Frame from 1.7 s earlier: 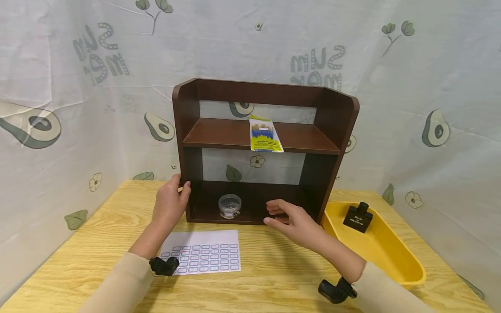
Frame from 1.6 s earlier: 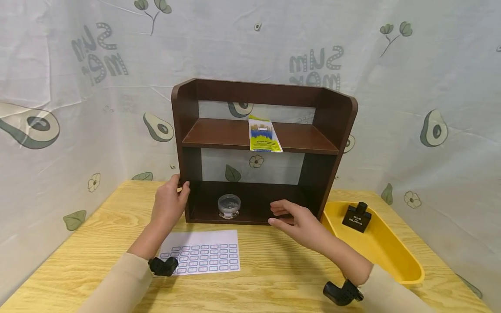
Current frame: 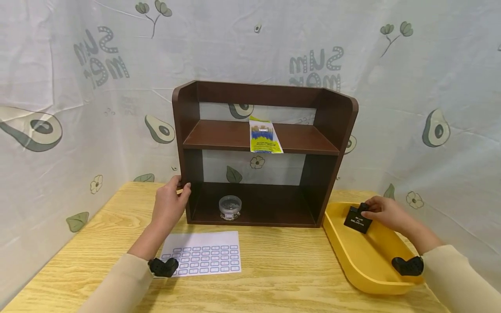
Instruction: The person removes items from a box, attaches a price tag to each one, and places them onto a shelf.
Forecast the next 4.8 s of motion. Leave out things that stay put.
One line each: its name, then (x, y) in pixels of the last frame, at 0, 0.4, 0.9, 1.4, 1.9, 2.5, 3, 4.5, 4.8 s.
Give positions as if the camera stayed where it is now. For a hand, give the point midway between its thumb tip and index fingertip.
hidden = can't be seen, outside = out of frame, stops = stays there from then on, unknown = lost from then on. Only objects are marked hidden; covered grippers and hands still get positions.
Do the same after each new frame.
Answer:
black perfume bottle: (358, 219) (356, 219) (355, 219) (359, 213) (361, 210) (349, 211) (322, 218) (277, 248) (277, 249)
right hand: (370, 208) (366, 213) (366, 217) (372, 205) (373, 203) (360, 203) (330, 210) (286, 241) (285, 241)

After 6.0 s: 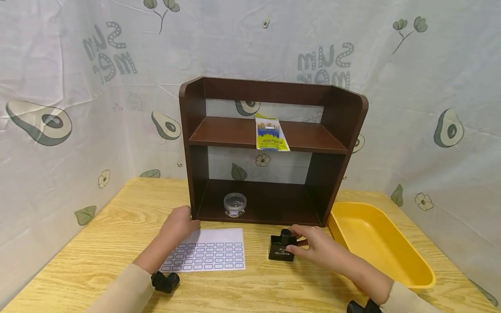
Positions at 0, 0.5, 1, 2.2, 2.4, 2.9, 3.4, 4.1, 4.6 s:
white sheet of blue-bordered labels: (205, 250) (207, 253) (210, 255) (213, 244) (220, 241) (249, 242) (264, 233) (279, 210) (278, 207)
small price tag sticker: hidden hidden hidden (187, 240) (192, 237) (219, 238) (234, 233) (250, 204) (252, 203)
left hand: (200, 222) (211, 237) (211, 240) (219, 219) (225, 215) (250, 214) (251, 211) (256, 207) (258, 207)
right hand: (289, 242) (289, 242) (291, 237) (297, 221) (293, 220) (283, 224) (295, 216) (313, 199) (316, 194)

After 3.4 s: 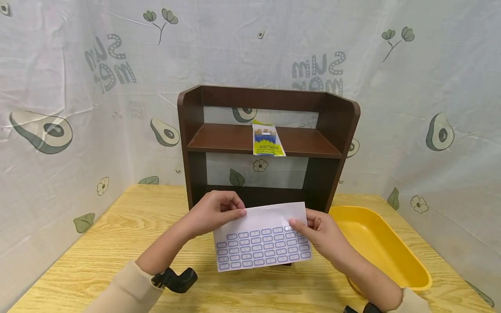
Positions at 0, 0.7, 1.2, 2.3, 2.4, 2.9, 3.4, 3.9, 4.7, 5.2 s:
white sheet of blue-bordered labels: (261, 237) (276, 213) (275, 210) (259, 207) (259, 207) (261, 209) (259, 211) (260, 211) (259, 211) (242, 216)
small price tag sticker: (232, 237) (248, 208) (249, 207) (255, 203) (255, 203) (258, 206) (259, 206) (260, 206) (262, 207) (277, 206)
left hand: (249, 215) (253, 211) (255, 211) (260, 205) (261, 206) (264, 209) (262, 210) (262, 210) (259, 211) (240, 214)
right hand: (292, 219) (309, 203) (312, 198) (267, 205) (266, 206) (267, 208) (268, 210) (269, 210) (271, 211) (286, 210)

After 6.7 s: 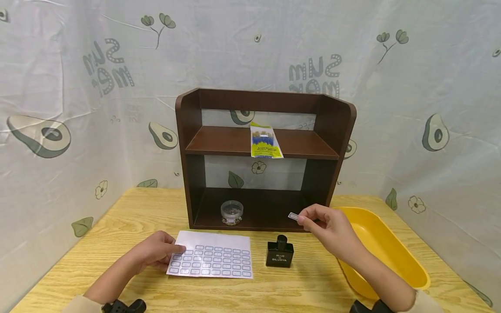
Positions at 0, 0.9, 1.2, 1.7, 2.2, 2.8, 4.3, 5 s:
small price tag sticker: (294, 217) (295, 219) (295, 223) (292, 233) (286, 246) (281, 259) stops
left hand: (187, 253) (180, 259) (194, 243) (239, 239) (268, 241) (277, 243) (284, 253) (283, 252)
right hand: (303, 221) (305, 223) (304, 227) (301, 236) (294, 247) (290, 261) stops

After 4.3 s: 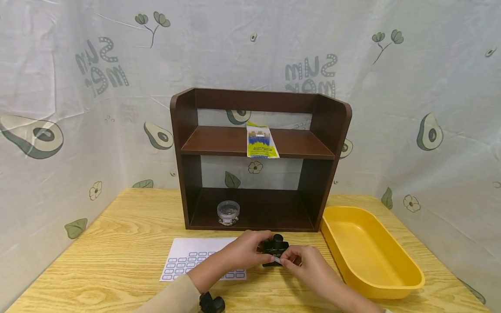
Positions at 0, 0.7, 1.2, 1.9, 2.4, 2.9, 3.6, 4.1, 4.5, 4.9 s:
left hand: (281, 253) (280, 252) (279, 252) (279, 252) (279, 251) (279, 251) (253, 217) (188, 176) stops
right hand: (285, 264) (285, 262) (290, 254) (281, 252) (281, 252) (282, 247) stops

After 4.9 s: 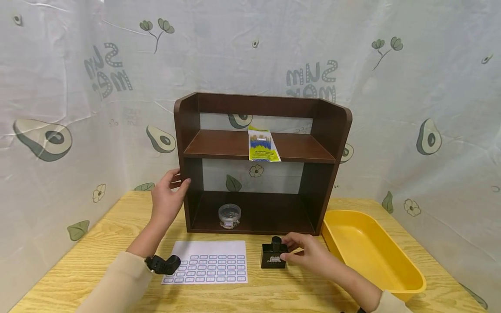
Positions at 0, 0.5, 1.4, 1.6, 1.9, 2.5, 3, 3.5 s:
black perfume bottle: (274, 255) (274, 253) (285, 224) (285, 221) (285, 218) (285, 219) (285, 218) hidden
small price tag sticker: (275, 259) (274, 257) (285, 226) (286, 223) (286, 220) (286, 220) (286, 220) hidden
right hand: (283, 250) (283, 247) (295, 218) (295, 215) stops

